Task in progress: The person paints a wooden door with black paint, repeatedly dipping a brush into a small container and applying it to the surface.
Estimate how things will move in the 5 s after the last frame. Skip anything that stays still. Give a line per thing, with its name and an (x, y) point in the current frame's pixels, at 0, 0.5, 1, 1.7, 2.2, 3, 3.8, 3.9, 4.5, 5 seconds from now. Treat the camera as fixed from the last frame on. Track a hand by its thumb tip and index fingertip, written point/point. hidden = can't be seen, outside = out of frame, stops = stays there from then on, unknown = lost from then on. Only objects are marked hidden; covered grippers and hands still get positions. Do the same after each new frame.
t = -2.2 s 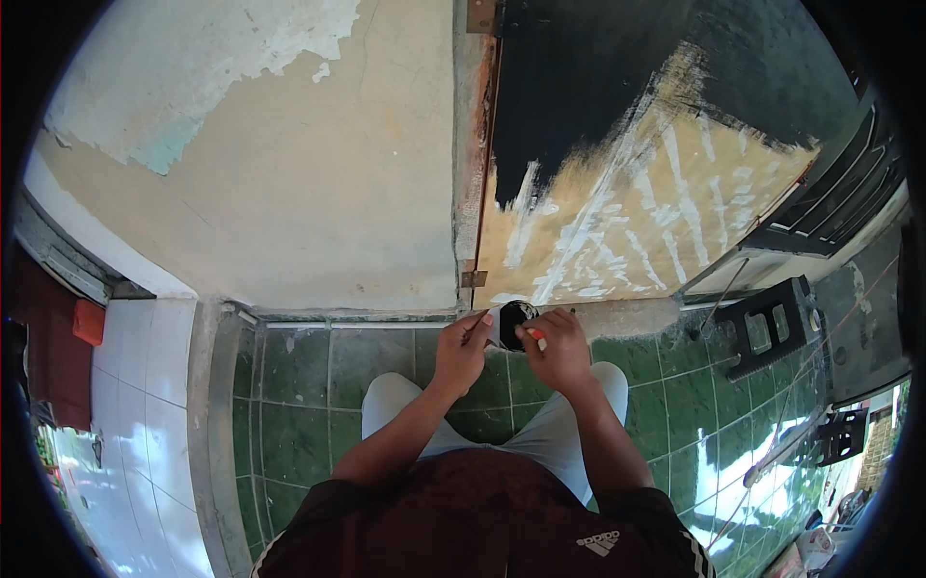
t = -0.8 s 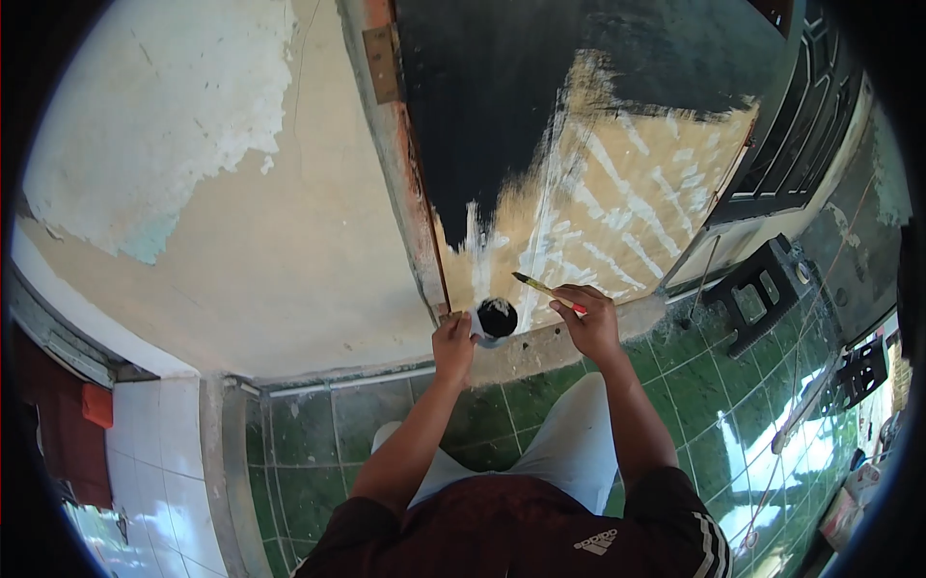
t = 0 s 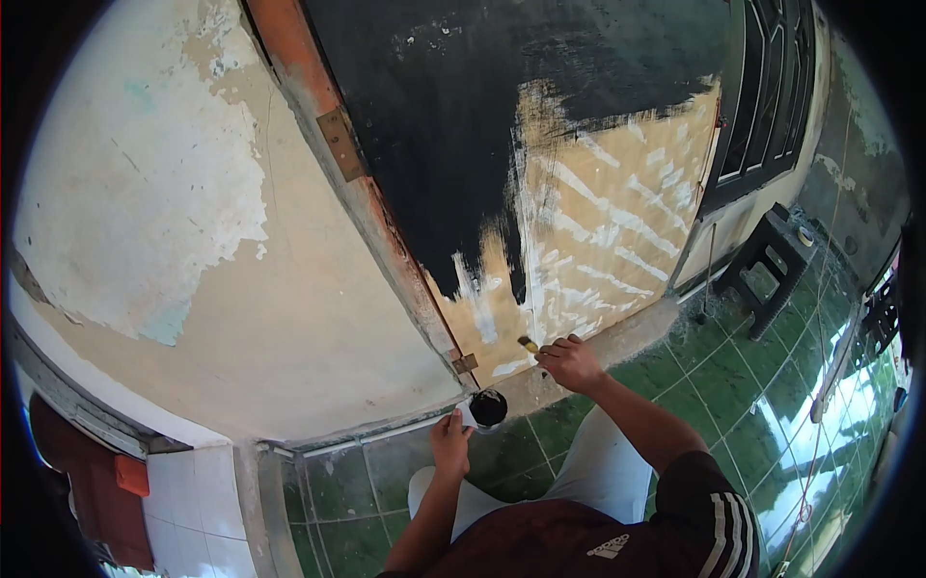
small plastic container of black paint: (486, 409) (487, 409) (484, 410) (486, 411) (489, 411) (488, 415) (490, 422) (494, 416) (513, 407) (506, 404)
paintbrush with red-tipped handle: (537, 350) (540, 159) (534, 323) (538, 293) (532, 141) (504, 170) (493, 195) (487, 213) (487, 245) (503, 343)
left hand: (454, 410)/(464, 414) (454, 410)/(465, 415) (452, 412)/(462, 416) (455, 413)/(464, 417) (458, 413)/(467, 416) (456, 416)/(469, 419) (458, 425)/(472, 427) (465, 418)/(478, 421) (490, 405)/(501, 408) (483, 405)/(494, 406)
right hand: (545, 362)/(539, 356) (543, 177)/(541, 166) (543, 333)/(541, 329) (549, 311)/(543, 303) (542, 165)/(541, 151) (515, 189)/(512, 180) (502, 205)/(496, 191) (501, 240)/(498, 227) (491, 253)/(487, 240) (513, 353)/(509, 345)

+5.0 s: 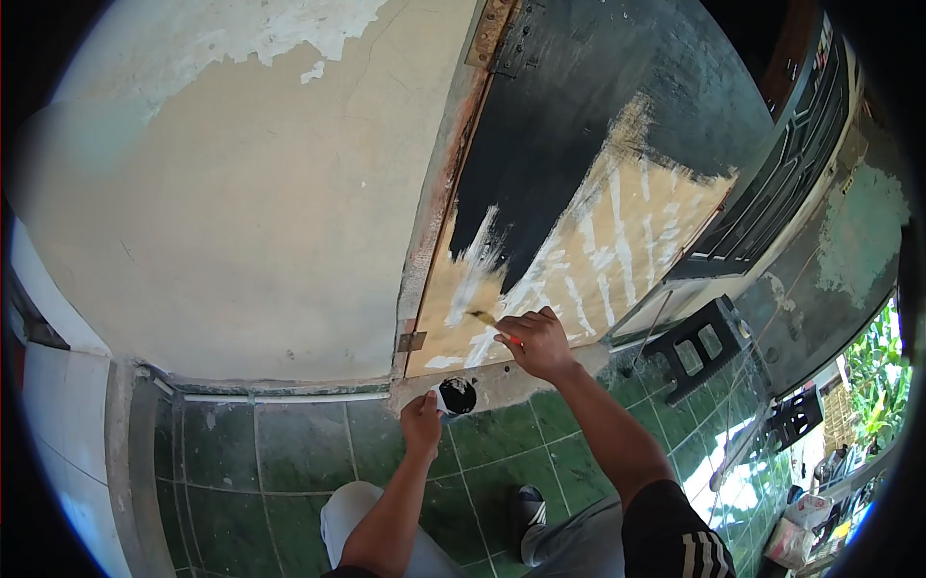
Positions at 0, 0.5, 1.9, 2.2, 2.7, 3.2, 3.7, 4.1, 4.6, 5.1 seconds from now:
small plastic container of black paint: (454, 397) (473, 407) (492, 411) (480, 398) (476, 376) (478, 380) (498, 379) (496, 376) (491, 357) (471, 345)
paintbrush with red-tipped handle: (493, 324) (576, 240) (604, 220) (496, 331) (557, 259) (537, 334) (544, 368) (515, 361) (522, 349) (517, 354)
left hand: (429, 391)/(438, 396) (449, 400)/(456, 404) (474, 394)/(474, 405) (459, 380)/(459, 389) (454, 354)/(455, 361) (457, 359)/(456, 365) (478, 356)/(477, 367) (480, 357)/(480, 366) (466, 341)/(471, 353) (445, 333)/(451, 342)
right hand: (501, 338)/(500, 327) (577, 262)/(582, 254) (600, 235)/(602, 231) (503, 344)/(502, 337) (560, 277)/(560, 269) (545, 337)/(547, 332) (548, 361)/(551, 357) (511, 364)/(520, 363) (522, 347)/(528, 345) (523, 347)/(527, 343)

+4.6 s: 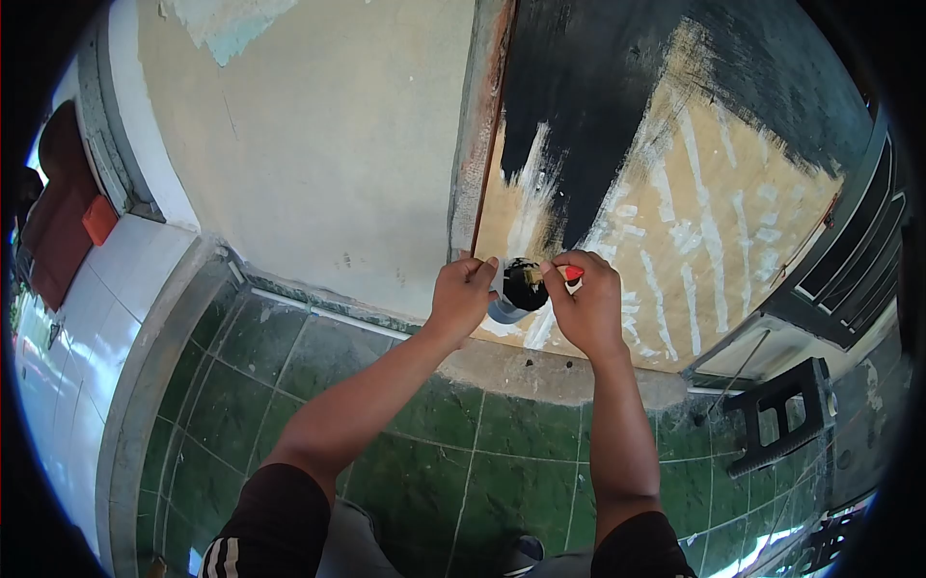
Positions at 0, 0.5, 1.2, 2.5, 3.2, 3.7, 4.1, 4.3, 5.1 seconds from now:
small plastic container of black paint: (519, 289) (502, 270) (498, 253) (527, 335) (532, 342) (533, 346) stops
paintbrush with red-tipped handle: (546, 273) (539, 278) (543, 256) (509, 232) (517, 246) (563, 175) (625, 104) (609, 116) (561, 210)
left hand: (493, 258)/(499, 278) (473, 244)/(482, 261) (470, 230)/(480, 244) (511, 309)/(511, 326) (517, 316)/(514, 334) (518, 319)/(515, 336) stops
right hand: (544, 269)/(554, 273) (546, 271)/(554, 269) (549, 264)/(555, 252) (515, 256)/(514, 247) (526, 259)/(525, 252) (568, 197)/(566, 192) (618, 120)/(621, 114) (607, 141)/(610, 141) (563, 233)/(563, 230)

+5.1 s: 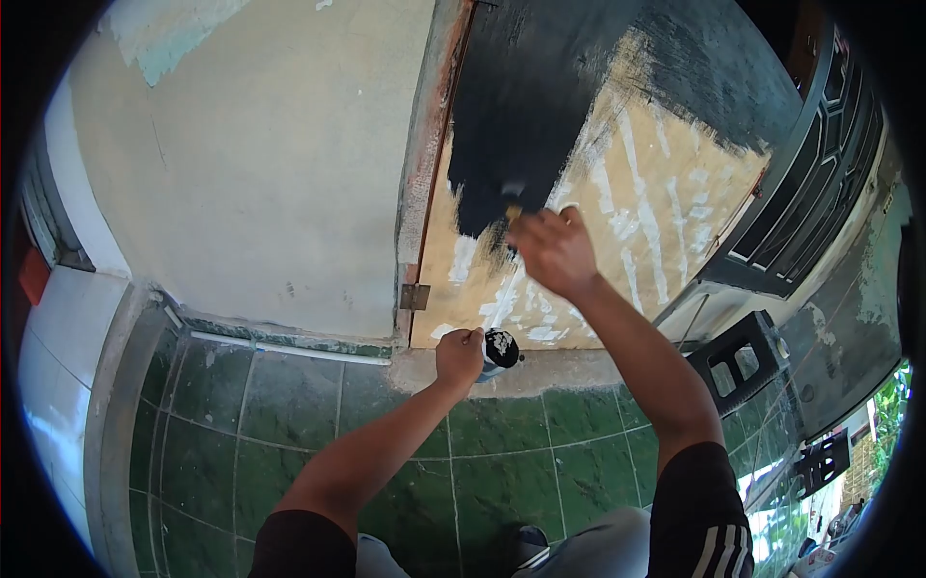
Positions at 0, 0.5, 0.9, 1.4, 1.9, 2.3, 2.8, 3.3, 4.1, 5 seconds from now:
small plastic container of black paint: (498, 353) (497, 354) (498, 353) (480, 368) stops
paintbrush with red-tipped handle: (515, 215) (527, 176) (563, 128) (516, 256) (519, 303) (572, 228) (520, 293) (529, 270) (534, 290) (532, 290)
left hand: (479, 329)/(479, 344) (478, 331)/(477, 347) (478, 331)/(478, 346) (463, 348)/(461, 358) stops
right hand: (519, 238)/(519, 234) (536, 204)/(531, 201) (559, 147)/(565, 135) (527, 268)/(520, 257) (524, 318)/(523, 312) (567, 255)/(570, 244) (526, 298)/(524, 293) (532, 294)/(533, 283) (537, 298)/(540, 294) (532, 297)/(536, 292)

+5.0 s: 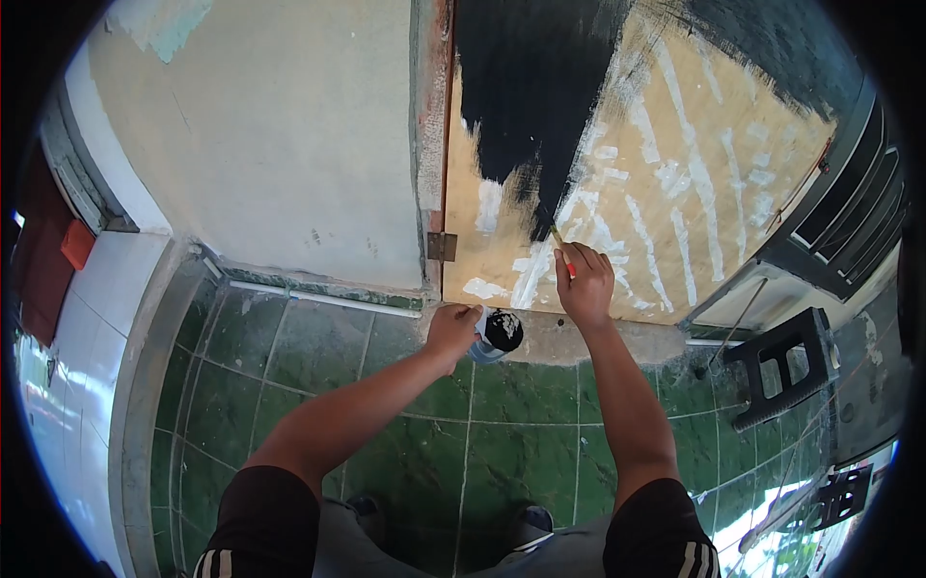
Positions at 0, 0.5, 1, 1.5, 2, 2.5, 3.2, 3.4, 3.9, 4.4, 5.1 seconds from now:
small plastic container of black paint: (498, 334) (499, 334) (499, 333) (496, 334) (497, 338) (496, 337) (493, 334) (491, 336) (493, 338) (491, 332) (479, 310)
paintbrush with red-tipped handle: (560, 244) (562, 243) (560, 244) (570, 245) (562, 232) (548, 235) (597, 185) (553, 246) (603, 167) (563, 188) (526, 261)
left hand: (480, 306)/(481, 316) (480, 306)/(481, 317) (480, 306)/(480, 316) (477, 306)/(478, 317) (478, 308)/(477, 322) (478, 308)/(478, 321) (475, 307)/(475, 319) (474, 309)/(474, 321) (477, 312)/(477, 324) (472, 305)/(473, 315) (458, 283)/(462, 297)
right hand: (560, 251)/(564, 246) (561, 260)/(566, 249) (558, 255)/(563, 247) (567, 248)/(570, 247) (563, 231)/(565, 228) (555, 234)/(556, 234) (592, 203)/(597, 190) (548, 271)/(548, 258) (598, 193)/(602, 178) (573, 209)/(570, 194) (532, 253)/(540, 252)

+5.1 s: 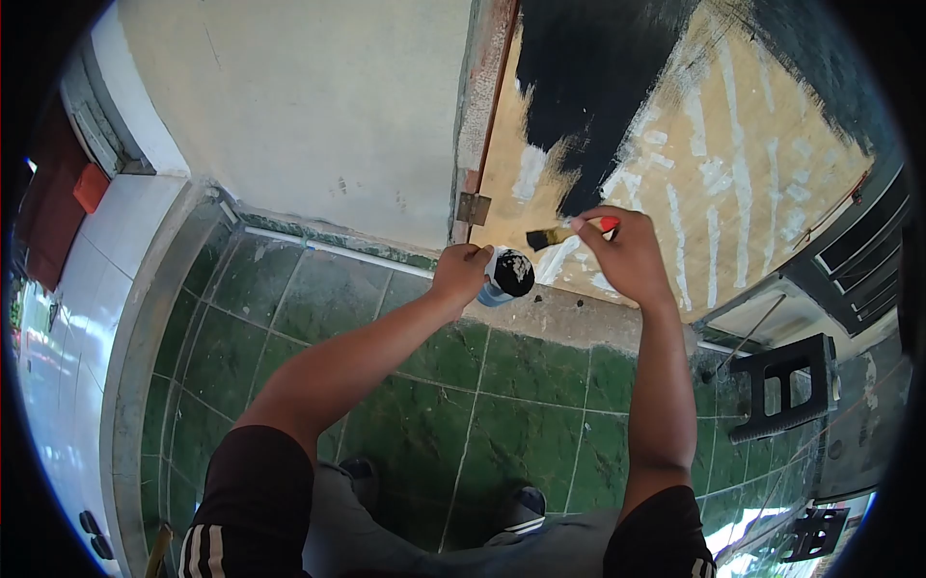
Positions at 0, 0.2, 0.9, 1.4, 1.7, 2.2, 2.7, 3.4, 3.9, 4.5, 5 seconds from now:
small plastic container of black paint: (508, 277) (512, 277) (513, 276) (514, 268) (510, 265) (506, 262) (488, 255) (493, 270) (500, 268) (506, 269) (489, 281)
paintbrush with red-tipped handle: (569, 231) (534, 259) (530, 268) (541, 250) (543, 249) (541, 244) (538, 194) (498, 205) (530, 26) (539, 0) (504, 140)
left hand: (490, 247)/(491, 261) (498, 246)/(497, 262) (503, 247)/(502, 260) (498, 241)/(493, 256) (495, 237)/(489, 253) (487, 234)/(483, 248) (466, 226)/(468, 243) (478, 242)/(476, 260) (483, 242)/(482, 258) (489, 240)/(486, 259) (476, 253)/(473, 268)
right hand: (577, 223)/(583, 225) (535, 256)/(544, 258) (524, 271)/(536, 275) (544, 242)/(551, 245) (552, 237)/(560, 241) (548, 238)/(555, 238) (546, 202)/(551, 192) (505, 222)/(505, 212) (531, 39)/(534, 31) (549, 11)/(549, 3) (511, 153)/(506, 141)

